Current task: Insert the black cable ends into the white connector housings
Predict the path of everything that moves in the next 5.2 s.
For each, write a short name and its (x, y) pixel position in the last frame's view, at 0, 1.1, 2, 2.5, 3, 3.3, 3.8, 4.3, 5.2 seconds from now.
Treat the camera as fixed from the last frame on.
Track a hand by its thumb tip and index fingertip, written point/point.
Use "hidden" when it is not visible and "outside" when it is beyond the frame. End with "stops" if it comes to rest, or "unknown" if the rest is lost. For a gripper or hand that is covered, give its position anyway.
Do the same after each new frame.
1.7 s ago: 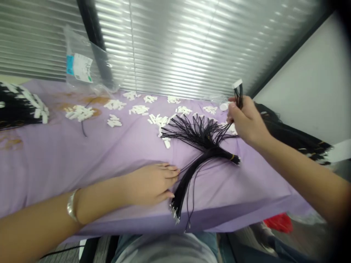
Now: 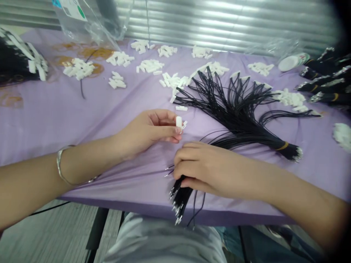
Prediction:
white connector housing: (179, 123) (180, 127) (189, 138) (180, 123) (180, 127) (180, 128) (181, 132) (180, 134) (181, 129)
few black cables with metal tips: hidden (196, 134) (197, 134) (198, 134) (191, 132) (190, 135) (189, 139) (186, 141) (194, 135)
left hand: (184, 134)/(182, 130) (186, 130)/(191, 125) (187, 140)/(190, 141) (182, 126)/(182, 127) (185, 130)/(188, 124) (185, 131)/(189, 123) (187, 135)/(189, 126) (187, 137)/(190, 130) (184, 132)/(188, 125)
right hand: (182, 184)/(181, 184) (197, 136)/(198, 138) (198, 140)/(195, 138) (201, 134)/(196, 137) (196, 133)/(194, 138) (195, 136)/(194, 139) (194, 139)/(192, 143) (190, 140)/(185, 142) (199, 137)/(199, 139)

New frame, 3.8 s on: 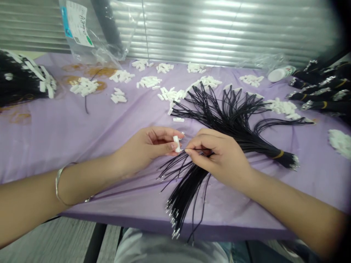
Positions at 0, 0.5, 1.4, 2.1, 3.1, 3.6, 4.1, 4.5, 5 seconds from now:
white connector housing: (177, 144) (177, 147) (176, 142) (175, 141) (164, 125) (165, 126) (175, 139) (177, 143) (178, 145)
few black cables with metal tips: (185, 150) (182, 153) (189, 146) (188, 147) (180, 127) (179, 129) (195, 143) (191, 143) (191, 145)
left hand: (182, 147)/(185, 138) (183, 149)/(186, 142) (180, 144)/(183, 138) (178, 143)/(181, 136) (168, 127)/(169, 121) (169, 127)/(168, 120) (180, 139)/(182, 133) (180, 145)/(182, 137) (182, 148)/(183, 140)
right hand: (190, 151)/(188, 154) (185, 152)/(182, 154) (194, 149)/(194, 151) (199, 148)/(196, 151) (172, 157)/(170, 154) (177, 159)/(179, 163) (202, 145)/(203, 150) (200, 144)/(200, 149) (200, 146)/(198, 150)

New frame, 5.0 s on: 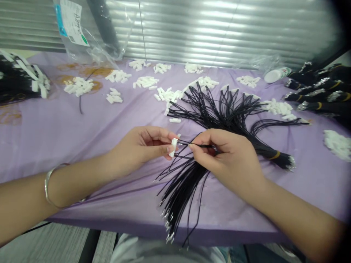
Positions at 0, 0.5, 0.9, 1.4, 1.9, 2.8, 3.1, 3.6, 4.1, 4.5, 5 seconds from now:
left hand: (177, 149)/(179, 141) (178, 151)/(176, 145) (178, 151)/(178, 145) (178, 150)/(178, 144) (181, 151)/(179, 146) (180, 156)/(180, 148) (180, 153)/(179, 146) (179, 152)/(178, 146) (179, 149)/(178, 144) (179, 153)/(180, 147) (180, 153)/(182, 147)
right hand: (195, 147)/(194, 151) (193, 147)/(190, 149) (191, 148)/(188, 149) (189, 147)/(186, 147) (186, 146)/(183, 147) (197, 144)/(200, 149) (198, 143)/(202, 150) (198, 144)/(203, 152) (194, 147)/(193, 150) (193, 147)/(190, 149) (189, 151)/(187, 154)

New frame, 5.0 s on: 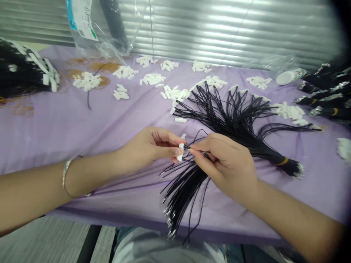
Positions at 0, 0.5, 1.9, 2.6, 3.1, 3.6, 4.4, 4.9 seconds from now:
white connector housing: (181, 152) (172, 134) (177, 145) (178, 145) (177, 147) (176, 148) (173, 140) (175, 144)
few black cables with metal tips: (189, 148) (187, 133) (194, 145) (192, 147) (189, 148) (188, 149) (188, 141) (187, 144)
left hand: (187, 154)/(189, 147) (176, 132)/(178, 129) (183, 143)/(188, 142) (185, 146)/(189, 145) (183, 146)/(186, 148) (185, 148)/(187, 150) (182, 138)/(182, 141) (183, 142)/(184, 146)
right hand: (196, 152)/(194, 155) (186, 168)/(178, 159) (200, 151)/(197, 153) (200, 152)/(196, 155) (194, 154)/(190, 157) (190, 155)/(188, 159) (195, 146)/(195, 151) (188, 150)/(189, 153)

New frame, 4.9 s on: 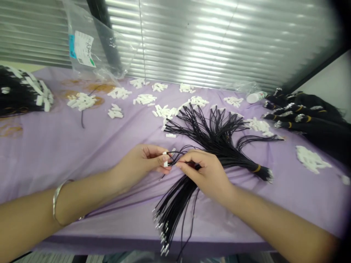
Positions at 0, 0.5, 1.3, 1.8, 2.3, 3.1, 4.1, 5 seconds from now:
right hand: (177, 164)/(178, 167) (176, 166)/(178, 170) (186, 169)/(183, 169) (186, 169)/(182, 167) (188, 163)/(186, 163) (184, 162)/(183, 161) (178, 166)/(175, 166) (175, 166)/(173, 156)

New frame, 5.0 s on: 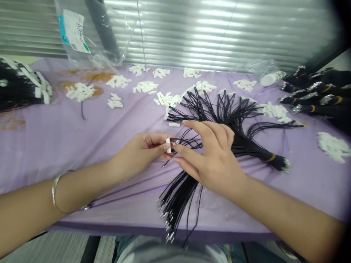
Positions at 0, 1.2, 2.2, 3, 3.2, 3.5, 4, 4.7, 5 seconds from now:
white connector housing: (168, 145) (166, 139) (167, 141) (170, 146) (172, 149) (173, 154) (173, 154) stops
few black cables with metal tips: (184, 142) (180, 139) (183, 147) (185, 145) (186, 147) (186, 152) (186, 152) stops
left hand: (176, 146)/(180, 146) (171, 140)/(174, 143) (172, 141)/(175, 134) (176, 147)/(177, 143) (178, 151)/(179, 146) (180, 154)/(180, 151) (179, 154)/(179, 151) (180, 157)/(181, 155) (181, 159)/(181, 154)
right hand: (179, 156)/(176, 145) (175, 188)/(179, 193) (192, 163)/(196, 167) (193, 153)/(190, 157) (194, 151)/(194, 155) (194, 153)/(197, 159) (195, 154)/(197, 159) (194, 154)/(194, 159) (192, 154)/(192, 159)

